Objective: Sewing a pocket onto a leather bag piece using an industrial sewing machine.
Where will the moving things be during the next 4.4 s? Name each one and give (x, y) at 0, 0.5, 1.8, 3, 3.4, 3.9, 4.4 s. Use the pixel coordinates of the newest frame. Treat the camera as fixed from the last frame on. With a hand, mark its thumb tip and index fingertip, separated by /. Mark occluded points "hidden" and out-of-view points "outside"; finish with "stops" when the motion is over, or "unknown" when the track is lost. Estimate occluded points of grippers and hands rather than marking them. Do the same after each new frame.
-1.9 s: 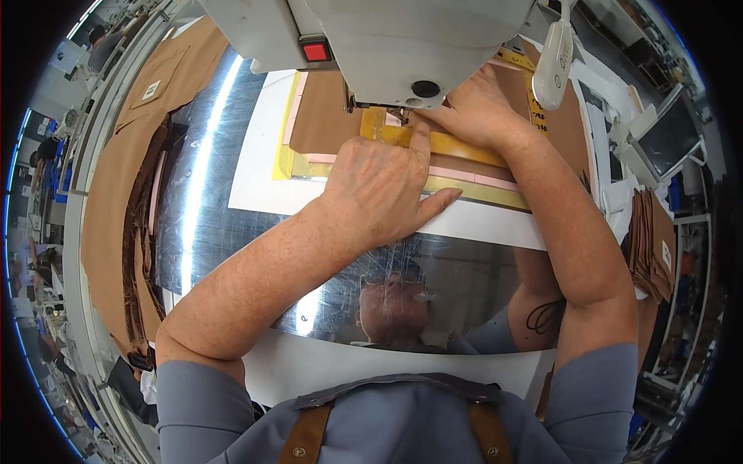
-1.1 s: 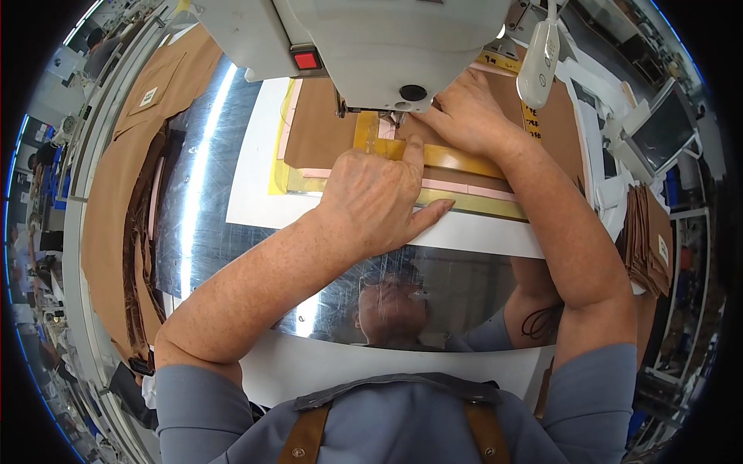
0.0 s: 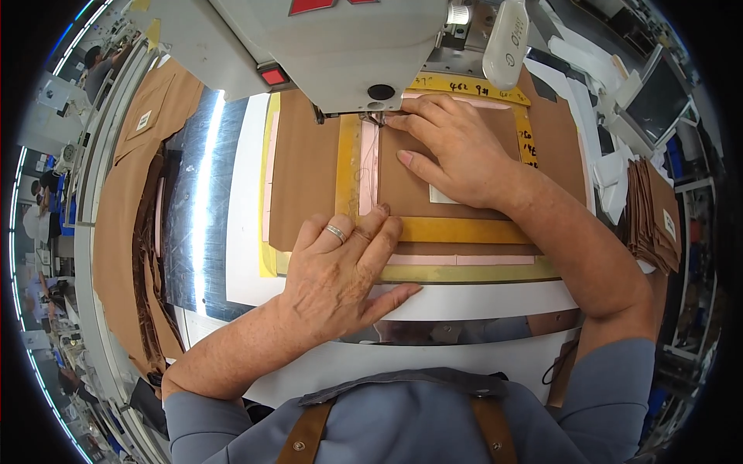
brown bag panel with labelled pocket: (420, 180) (419, 201) (413, 202) (435, 185) stops
left hand: (400, 287)/(393, 219) (399, 313)/(392, 255) (238, 224)/(255, 204) (385, 215)/(387, 140) (376, 214)/(383, 140) (376, 211)/(379, 140) (380, 208)/(377, 140)
right hand: (406, 154)/(397, 119) (404, 186)/(395, 144) (403, 179)/(397, 141) (478, 172)/(484, 142) (505, 134)/(512, 127) (499, 133)/(520, 136) (511, 133)/(519, 134)

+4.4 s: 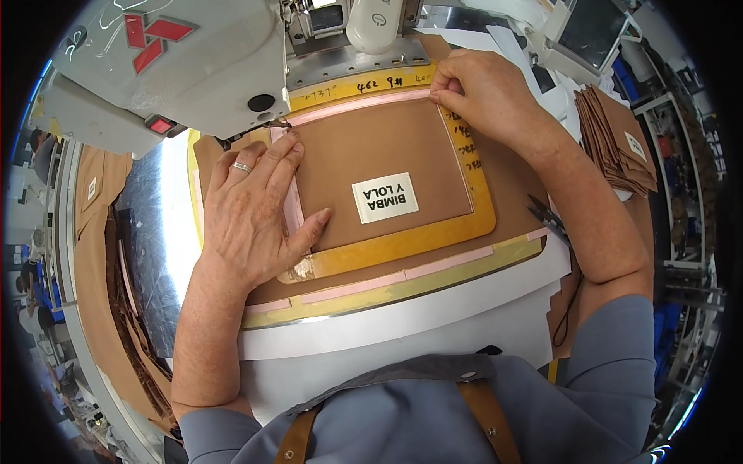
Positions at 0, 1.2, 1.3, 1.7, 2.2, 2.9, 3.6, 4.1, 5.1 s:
brown bag panel with labelled pocket: (371, 172) (370, 169) (368, 167) (368, 168) (363, 173) (359, 177) (327, 185) (303, 188) (261, 202)
left hand: (316, 212)/(295, 145) (322, 208)/(297, 148) (323, 208)/(298, 148) (324, 207)/(307, 149) (323, 208)/(304, 147) (313, 209)/(295, 153) (279, 219)/(258, 165) (254, 225)/(231, 173) (257, 222)/(232, 147)
right hand: (436, 97)/(445, 95) (398, 157)/(404, 116) (393, 157)/(400, 114) (383, 161)/(383, 115) (380, 162)/(375, 114) (382, 161)/(373, 114) (347, 170)/(343, 122) (332, 177)/(335, 128) (309, 195)/(305, 144)

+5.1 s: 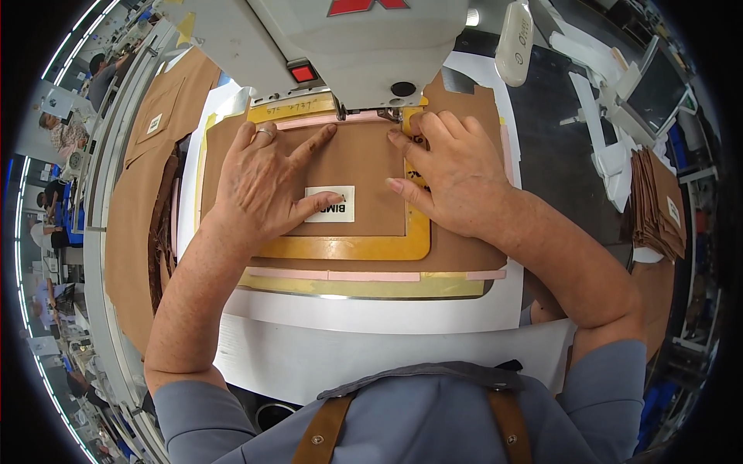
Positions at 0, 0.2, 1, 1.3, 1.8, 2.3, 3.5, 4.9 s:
brown bag panel with labelled pocket: (346, 180) (349, 181) (343, 193) (343, 194) (344, 196) (341, 193) (341, 192) (350, 157)
left hand: (336, 197)/(328, 122) (352, 178)/(349, 124) (371, 164)/(391, 134) (380, 167)/(391, 132) (378, 163)/(394, 129) (379, 170)/(391, 132) (373, 166)/(387, 132) (366, 127)/(374, 105)
right hand: (395, 185)/(400, 139) (395, 185)/(400, 138) (425, 173)/(413, 174) (415, 199)/(408, 203) (417, 227)/(413, 227) (424, 239)/(415, 232) (410, 271)/(406, 233) (402, 226)/(403, 197)

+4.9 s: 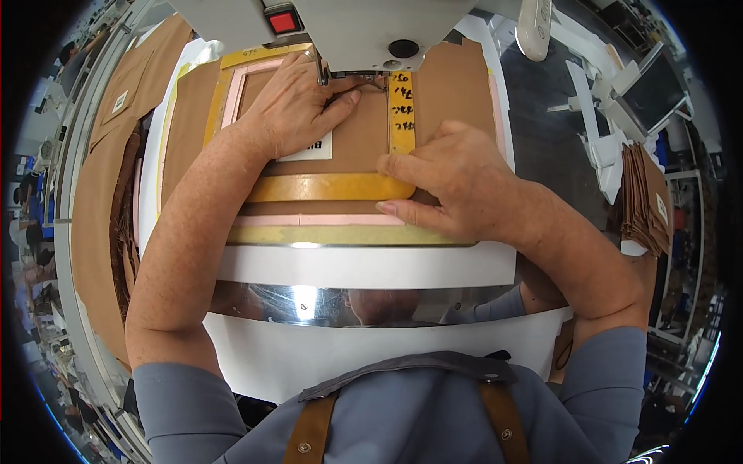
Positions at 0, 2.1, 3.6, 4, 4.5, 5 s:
brown bag panel with labelled pocket: (331, 130) (340, 85) (425, 238) (430, 240) (483, 266) (594, 285)
left hand: (350, 97)/(360, 74) (202, 140)/(194, 115) (311, 337)/(306, 311) (341, 362)/(318, 312) (350, 348)/(361, 349) (502, 409)/(528, 410)
right hand: (389, 208)/(391, 176) (470, 108)/(483, 86) (559, 266)/(581, 226) (554, 279)/(581, 251) (607, 289)/(612, 272) (658, 335)/(665, 325)

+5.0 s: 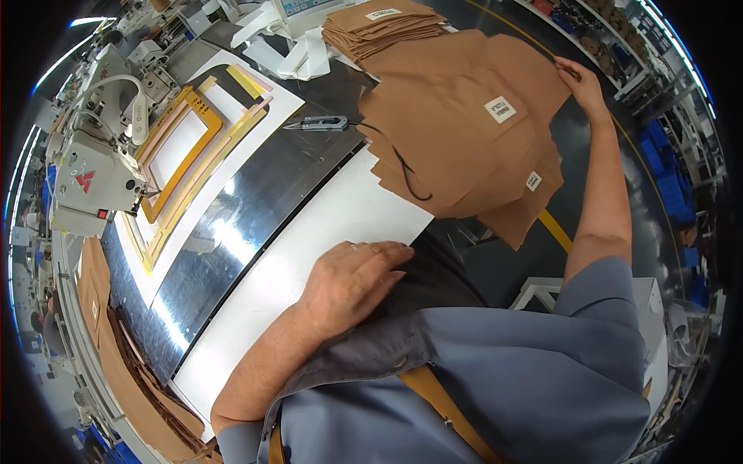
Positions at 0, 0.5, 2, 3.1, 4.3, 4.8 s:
white reinforcement strip: hidden hidden (310, 65) (224, 200) (194, 192) (196, 183)
left hand: (397, 278)/(410, 255) (340, 269)/(341, 250) (271, 269)/(267, 260) (244, 238)/(225, 221) (175, 225)/(164, 221) (216, 234)/(179, 211)
right hand: (559, 69)/(555, 56) (350, 89)/(348, 81) (330, 65)/(331, 63) (250, 231)/(247, 224) (227, 163)/(219, 146) (239, 195)/(226, 151)

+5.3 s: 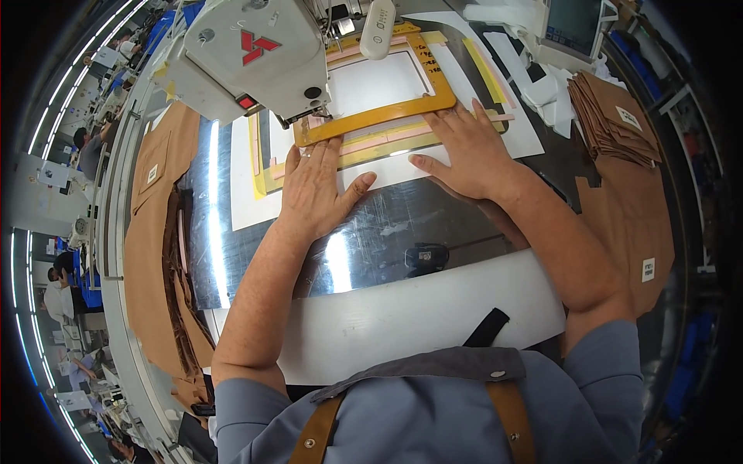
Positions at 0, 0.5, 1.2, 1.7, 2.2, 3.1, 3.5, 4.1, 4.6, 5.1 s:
plain brown bag panel: (149, 276) (149, 276) (149, 276) (149, 276) (149, 276) (149, 303) (183, 315) (354, 284) (352, 274) (364, 247)
grey-green leather piece with black back: hidden hidden hidden hidden hidden (168, 227) (168, 227) (155, 287) (134, 264) (163, 327)
left hand: (372, 176)/(332, 135) (386, 165)/(350, 127) (391, 153)/(356, 114) (395, 148)/(362, 115) (350, 154)/(310, 125) (147, 235)/(149, 239) (213, 283)/(222, 269) (174, 229)/(159, 225) (117, 275)/(120, 280) (195, 353)/(183, 352)
right hand: (413, 159)/(430, 109) (440, 142)/(445, 103) (436, 125)/(445, 92) (426, 115)/(446, 85) (433, 111)/(466, 84) (454, 107)/(472, 85) (397, 162)/(378, 195) (443, 176)/(438, 148) (444, 175)/(436, 153) (447, 143)/(440, 133)

